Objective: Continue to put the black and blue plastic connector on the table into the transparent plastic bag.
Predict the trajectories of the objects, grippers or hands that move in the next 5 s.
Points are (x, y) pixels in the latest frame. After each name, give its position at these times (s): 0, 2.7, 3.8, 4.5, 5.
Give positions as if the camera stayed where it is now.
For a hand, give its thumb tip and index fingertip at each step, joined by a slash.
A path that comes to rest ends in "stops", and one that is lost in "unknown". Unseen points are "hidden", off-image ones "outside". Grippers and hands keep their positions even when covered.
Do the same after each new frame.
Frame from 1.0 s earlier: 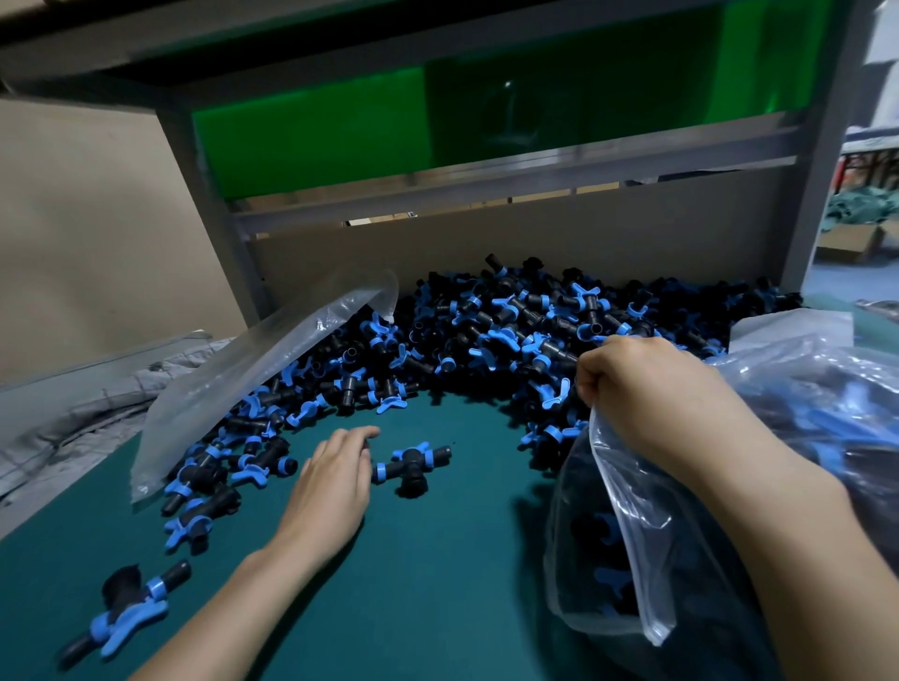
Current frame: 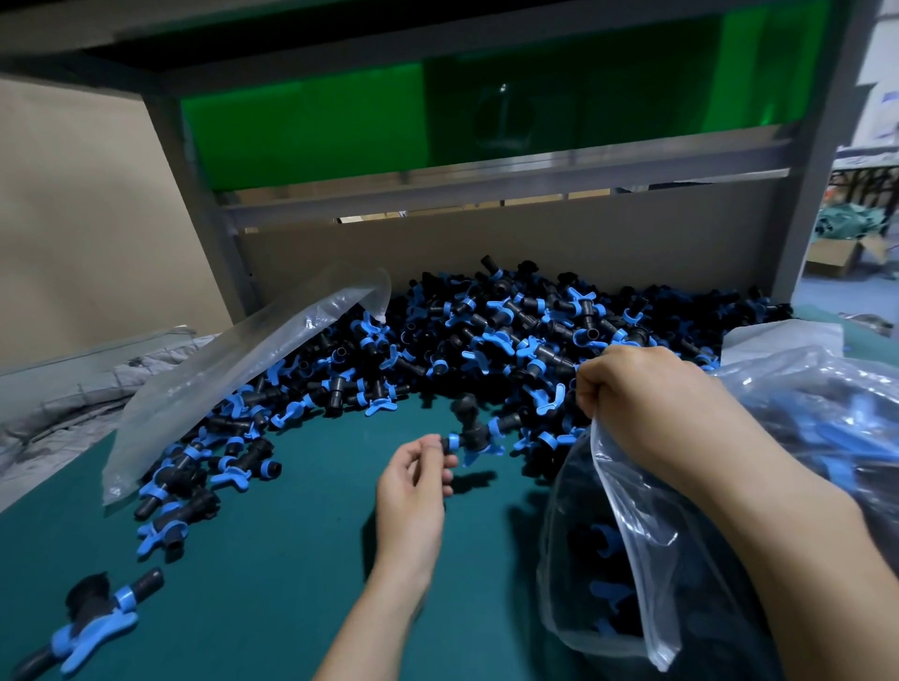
black and blue plastic connector: hidden hidden (465, 454) (468, 441) (465, 428)

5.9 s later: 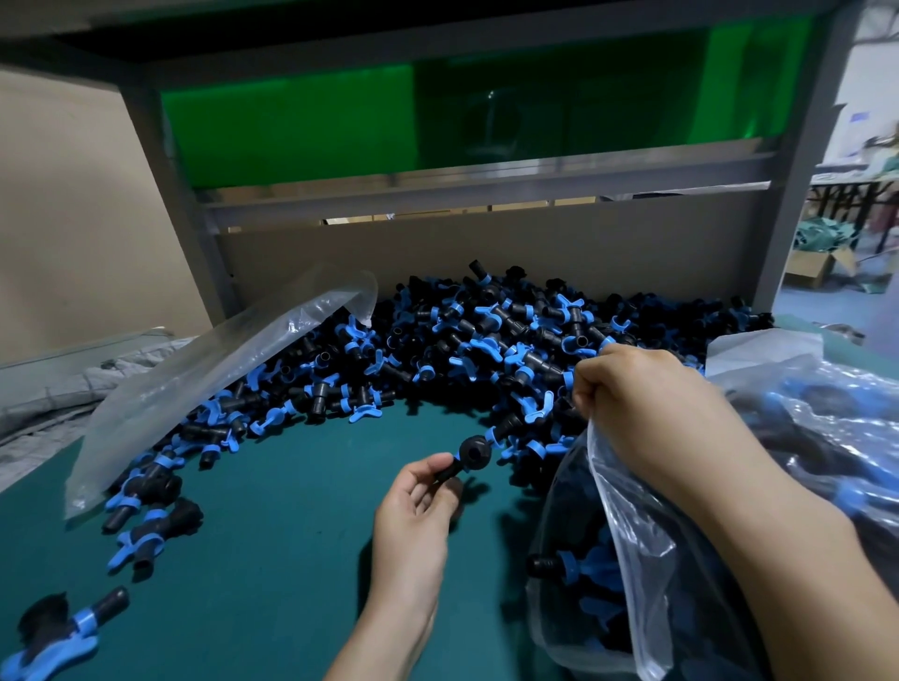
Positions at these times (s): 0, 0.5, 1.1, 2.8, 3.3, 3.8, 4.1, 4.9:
transparent plastic bag of connectors: (723, 520) (721, 524) (726, 528) (823, 532) (818, 522) (717, 512) (685, 534) (703, 536)
black and blue plastic connector: (473, 454) (481, 450) (485, 506) hidden hidden hidden hidden hidden
black and blue plastic connector: (53, 640) (53, 640) (53, 640) (53, 640) (53, 640) (53, 640) (53, 640) (367, 544)
black and blue plastic connector: (153, 535) (153, 535) (153, 535) (153, 535) (153, 535) (153, 535) (244, 522) (463, 491)
left hand: (454, 484)/(454, 461) (438, 462)/(463, 467) (435, 462)/(427, 521) (622, 493)/(637, 475) unknown
right hand: (608, 387)/(592, 414) (607, 385)/(588, 413) (613, 387)/(589, 416) (602, 361)/(594, 387) (605, 361)/(589, 378) (602, 372)/(594, 400) (603, 378)/(594, 405) (606, 379)/(591, 406)

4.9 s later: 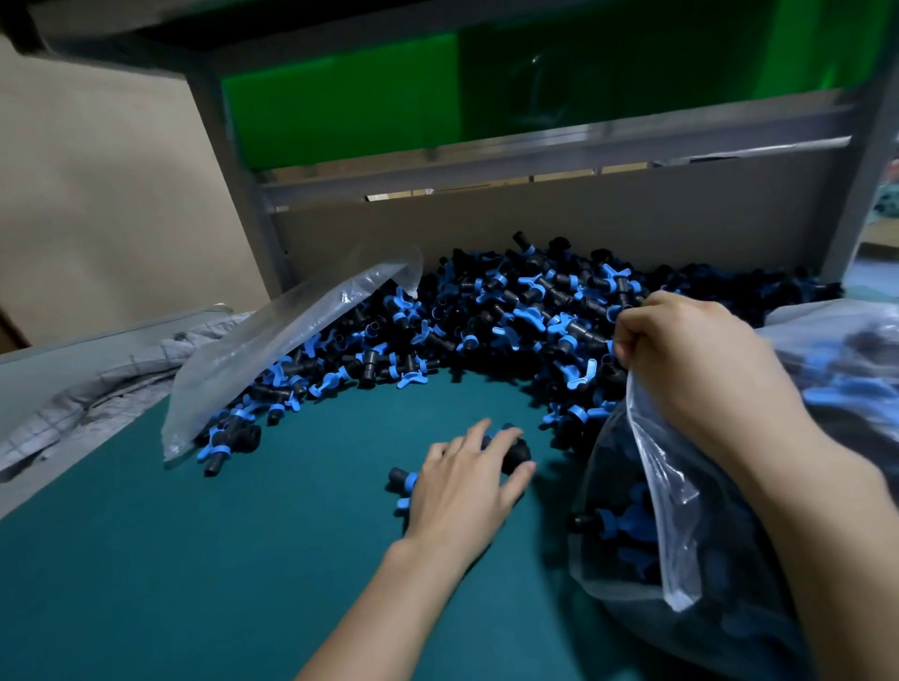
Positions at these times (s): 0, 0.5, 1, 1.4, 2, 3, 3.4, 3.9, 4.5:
transparent plastic bag of connectors: (744, 491) (756, 493) (764, 485) (764, 486) (765, 485) (772, 484) (866, 502) outside outside
black and blue plastic connector: (419, 490) (358, 491) (402, 502) stops
black and blue plastic connector: (506, 449) (499, 455) (519, 403) (517, 406) (521, 417) (514, 408) (523, 415) hidden hidden
left hand: (529, 462)/(513, 430) (467, 453)/(449, 447) (481, 416)/(492, 410) (477, 419)/(489, 412) (472, 410)/(489, 441) (466, 413)/(481, 410) (471, 405)/(492, 413) (707, 486)/(769, 523) (481, 438)/(506, 450)
right hand: (651, 342)/(634, 367) (650, 339)/(635, 365) (644, 332)/(633, 365) (655, 344)/(636, 368) (653, 345)/(635, 366) (654, 345)/(630, 368) (645, 336)/(631, 364) (643, 301)/(626, 328) (663, 328)/(629, 347)

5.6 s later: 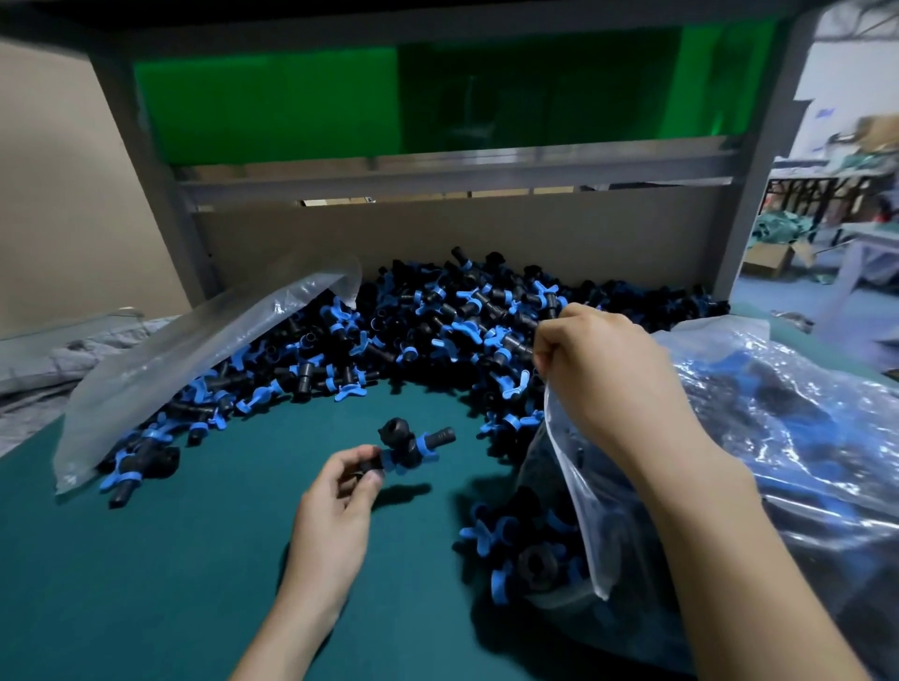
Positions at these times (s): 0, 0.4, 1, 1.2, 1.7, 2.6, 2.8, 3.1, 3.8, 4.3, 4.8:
transparent plastic bag of connectors: (723, 498) (725, 500) (716, 494) (716, 497) (796, 518) (898, 567) (891, 565) outside (868, 560) (879, 561) (857, 549)
black and blue plastic connector: (405, 449) (400, 454) (400, 451) (404, 447) (478, 464) hidden hidden hidden hidden hidden hidden
left hand: (375, 473)/(381, 456) (372, 473)/(379, 455) (374, 471)/(379, 454) (375, 465)/(379, 452) (432, 463)/(449, 460) (458, 526)/(474, 491) (526, 540)/(502, 480) (553, 557)/(556, 508) (515, 504)/(533, 484) (481, 525)/(504, 500) (551, 489)/(559, 485)
right hand: (565, 344)/(549, 369) (571, 350)/(554, 374) (571, 351)/(553, 377) (570, 350)/(552, 376) (572, 345)/(552, 368) (590, 345)/(569, 361) (593, 351)/(567, 365) (594, 338)/(568, 354) (580, 363)/(558, 384) (581, 365)/(561, 389) (582, 359)/(557, 382)

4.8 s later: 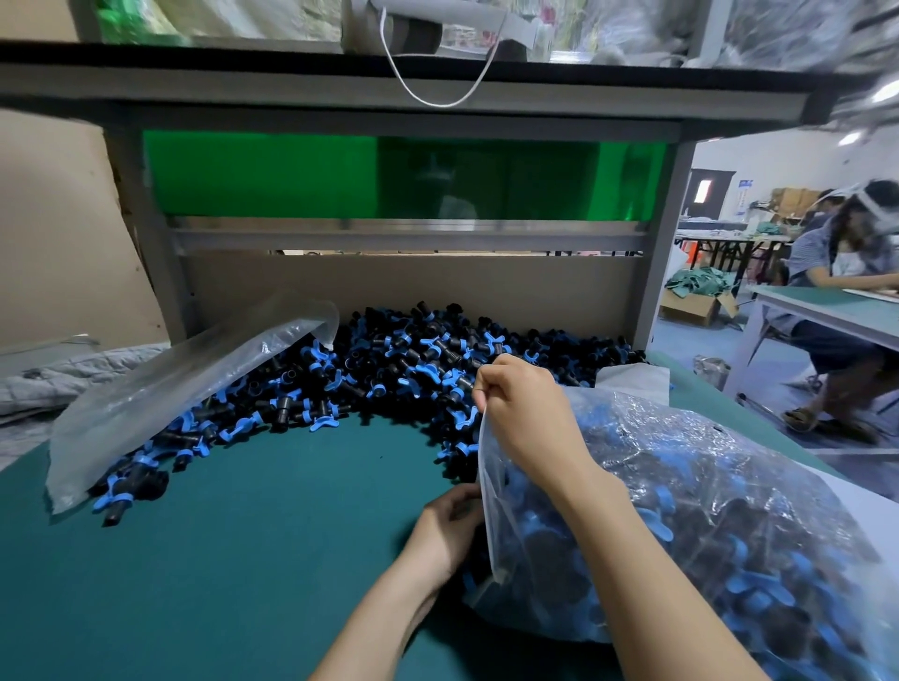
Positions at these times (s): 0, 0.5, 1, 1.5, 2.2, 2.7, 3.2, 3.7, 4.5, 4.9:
transparent plastic bag of connectors: (674, 527) (662, 524) (649, 520) (645, 497) (645, 502) (647, 510) (650, 505) (645, 512) (642, 516) (640, 521)
black and blue plastic connector: hidden hidden hidden hidden (421, 389) (401, 400) (373, 413) (393, 421) (384, 440) (400, 455)
left hand: (488, 499)/(495, 496) (450, 461)/(463, 449) (440, 514)/(425, 531) (440, 398)/(435, 405) (387, 388)/(395, 389) (364, 402)/(375, 404) (350, 414)/(355, 434) (361, 419)/(369, 418) (361, 433)/(378, 451) (373, 460)/(389, 451)

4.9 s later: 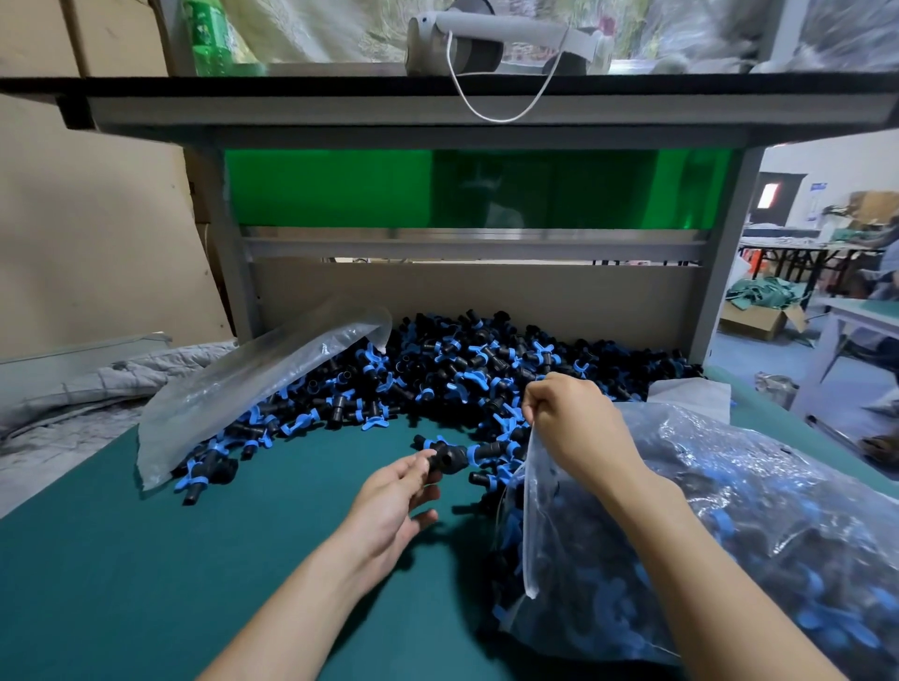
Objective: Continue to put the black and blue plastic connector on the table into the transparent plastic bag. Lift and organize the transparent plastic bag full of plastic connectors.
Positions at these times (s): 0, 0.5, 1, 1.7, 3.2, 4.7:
transparent plastic bag of connectors: (702, 541) (724, 546) (733, 554) (718, 554) (713, 544) (719, 553)
black and blue plastic connector: hidden hidden hidden hidden (433, 429) (509, 471)
left hand: (427, 461)/(442, 453) (496, 472)/(509, 455) (576, 541)/(589, 535) (435, 495)/(442, 479) (409, 433)/(421, 453) (483, 468)/(496, 468)
right hand: (557, 413)/(539, 426) (558, 407)/(539, 421) (560, 415)/(542, 427) (553, 424)/(538, 446) (560, 428)/(541, 447) (559, 416)/(544, 430)

